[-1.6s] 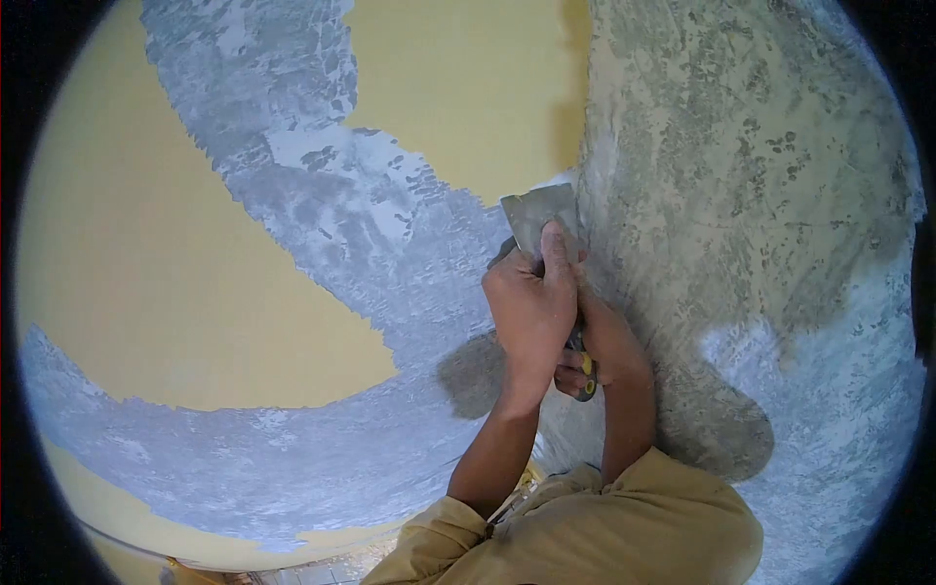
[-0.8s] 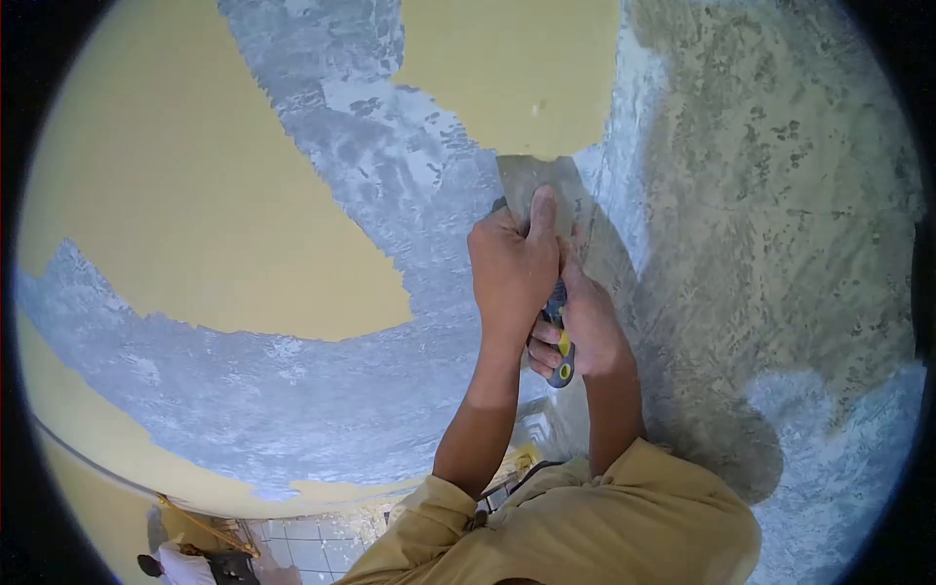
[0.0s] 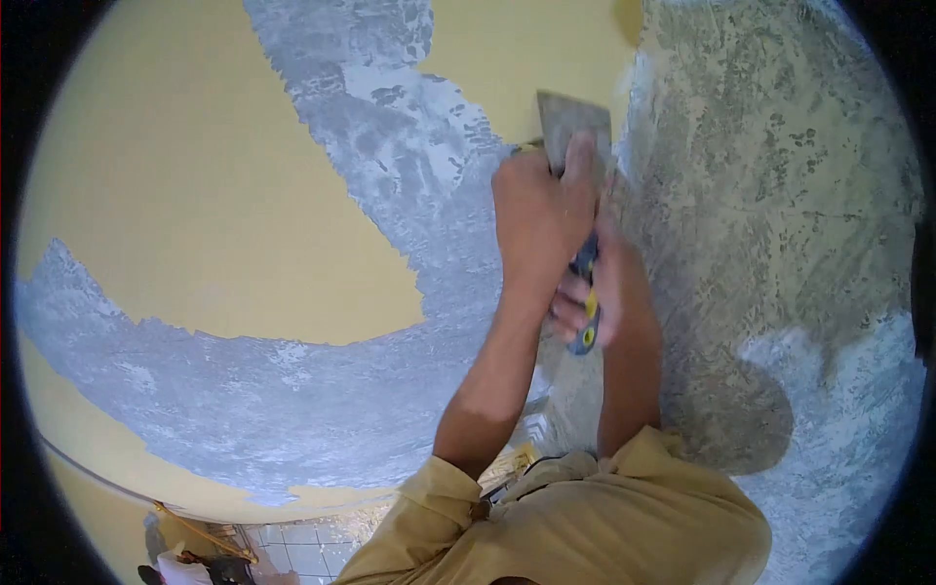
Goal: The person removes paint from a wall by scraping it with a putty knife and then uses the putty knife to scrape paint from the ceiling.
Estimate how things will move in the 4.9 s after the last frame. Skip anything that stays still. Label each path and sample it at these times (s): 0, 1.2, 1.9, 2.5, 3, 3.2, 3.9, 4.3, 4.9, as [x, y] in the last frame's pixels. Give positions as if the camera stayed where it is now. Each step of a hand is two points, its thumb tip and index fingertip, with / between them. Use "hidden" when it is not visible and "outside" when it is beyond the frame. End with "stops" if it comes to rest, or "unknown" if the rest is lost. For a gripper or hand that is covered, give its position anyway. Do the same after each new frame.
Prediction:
putty knife with gray and yellow handle: [579, 216] [575, 259] [541, 259] [541, 256] [542, 250] [534, 253] [543, 224] [536, 248] [535, 261]
left hand: [583, 148]/[573, 186] [569, 192]/[572, 221] [543, 169]/[532, 204] [539, 169]/[529, 193] [524, 160]/[535, 205] [516, 160]/[531, 181] [528, 148]/[515, 194] [516, 140]/[507, 168] [509, 139]/[500, 144]
right hand: [595, 233]/[564, 288] [587, 245]/[563, 308] [553, 222]/[525, 276] [558, 234]/[528, 298] [563, 216]/[541, 294] [548, 213]/[531, 288] [552, 218]/[539, 291] [534, 206]/[526, 279] [544, 162]/[536, 236]

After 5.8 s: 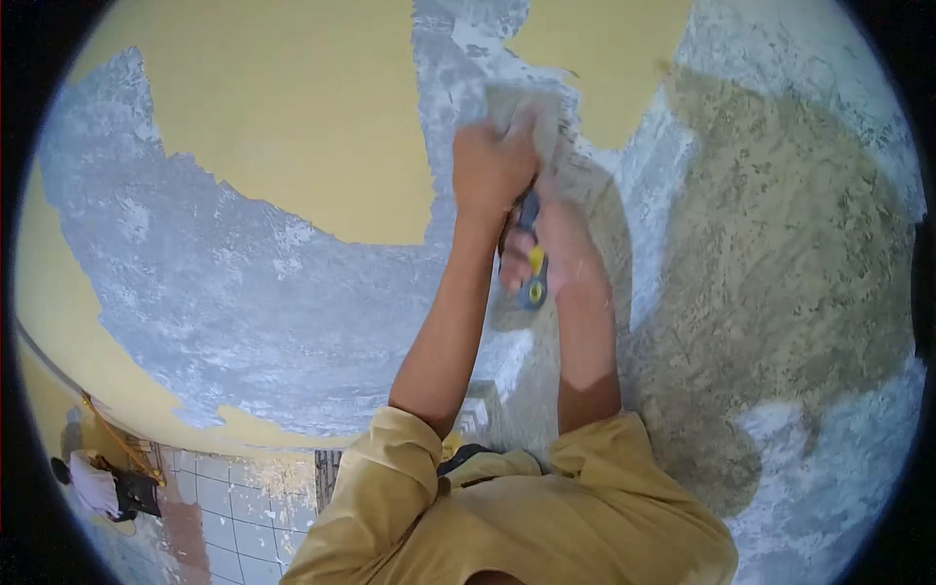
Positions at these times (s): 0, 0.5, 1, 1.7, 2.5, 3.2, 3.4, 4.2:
putty knife with gray and yellow handle: [528, 197] [537, 168] [524, 190] [523, 169] [523, 122] [533, 132] [529, 105] [387, 386]
left hand: [536, 108]/[521, 139] [534, 90]/[519, 115] [527, 72]/[496, 105] [511, 97]/[495, 104] [529, 38]/[500, 63] [536, 34]/[518, 55] [546, 10]/outside [283, 521]/[287, 528]
right hand: [537, 177]/[518, 231] [557, 123]/[533, 181] [539, 125]/[521, 180] [549, 132]/[534, 194] [544, 89]/[522, 135] [559, 88]/[548, 151] [544, 53]/[548, 121] [385, 396]/[391, 387]

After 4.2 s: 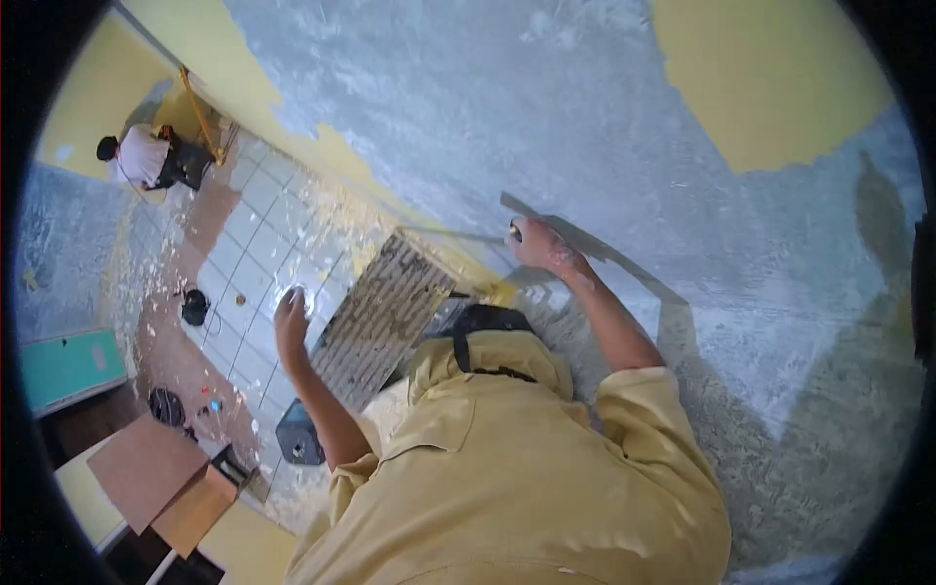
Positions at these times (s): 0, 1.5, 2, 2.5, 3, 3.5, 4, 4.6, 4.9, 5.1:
putty knife with gray and yellow handle: [516, 233] [532, 296] [530, 318] [587, 331] [734, 363] [839, 350] [841, 353] [856, 353] [856, 362] [853, 361]
left hand: [299, 288]/[298, 292] [570, 431]/[597, 410] [455, 266]/[461, 269] [473, 266]/[478, 257] [475, 268]/[476, 263] [476, 268]/[472, 266] [478, 267]/[471, 264] [470, 277]/[460, 275] [477, 276]/[467, 273] [478, 271]/[468, 269]
right hand: [506, 241]/[518, 235] [526, 310]/[528, 307] [526, 333]/[532, 334] [542, 337]/[544, 333] [726, 388]/[703, 351] [840, 374]/[825, 349] [839, 375]/[821, 361] [856, 363]/[833, 354] [859, 375]/[843, 365] [853, 367]/[835, 360]

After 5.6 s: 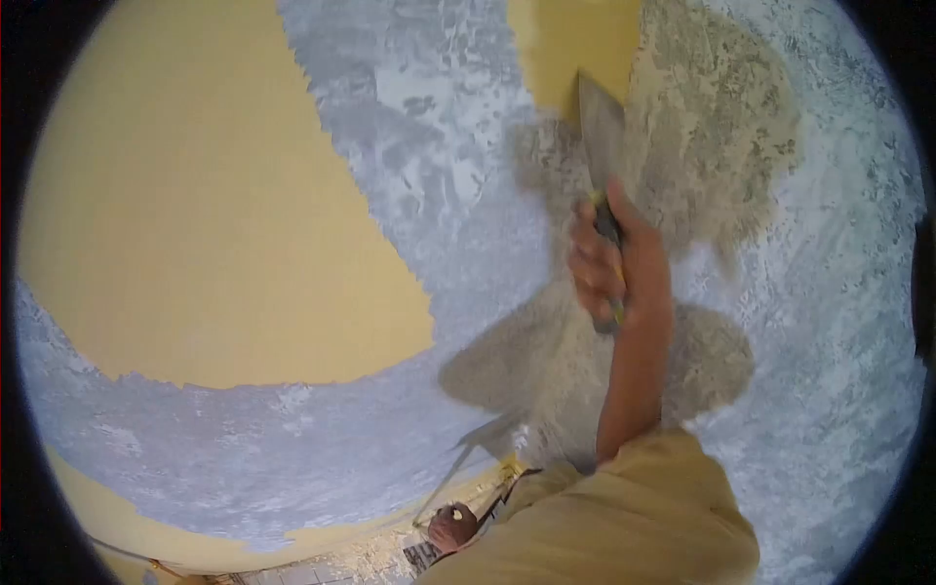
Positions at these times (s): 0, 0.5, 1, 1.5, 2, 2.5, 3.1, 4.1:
putty knife with gray and yellow handle: [601, 202] [634, 267] [605, 220] [611, 220] [618, 221] [627, 212] [612, 232] [604, 232]
left hand: [450, 517]/[450, 521] [445, 506]/[446, 509] [447, 502]/[448, 512] [444, 496]/[443, 504] [454, 504]/[458, 511] [453, 511]/[463, 517] [447, 500]/[457, 509] [445, 495]/[450, 507]
right hand: [609, 203]/[582, 242] [612, 280]/[615, 258] [601, 266]/[613, 207] [614, 273]/[614, 210] [625, 268]/[619, 204] [639, 260]/[627, 190] [630, 260]/[623, 190] [626, 255]/[620, 186]

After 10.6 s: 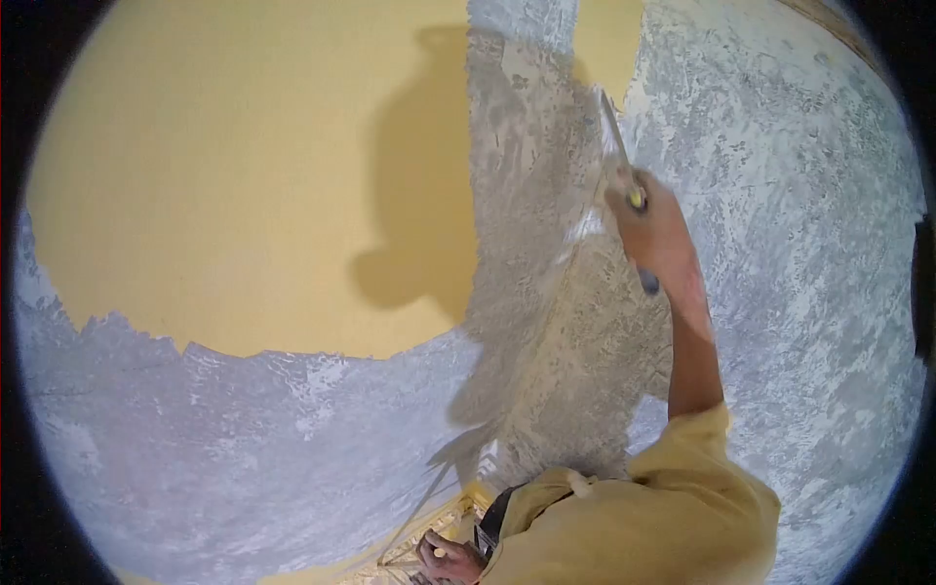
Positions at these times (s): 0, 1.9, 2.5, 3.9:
putty knife with gray and yellow handle: [632, 186] [616, 186] [618, 165] [620, 159]
right hand: [625, 190]/[628, 177] [628, 202]/[630, 151] [630, 198]/[632, 149] [630, 183]/[628, 129]

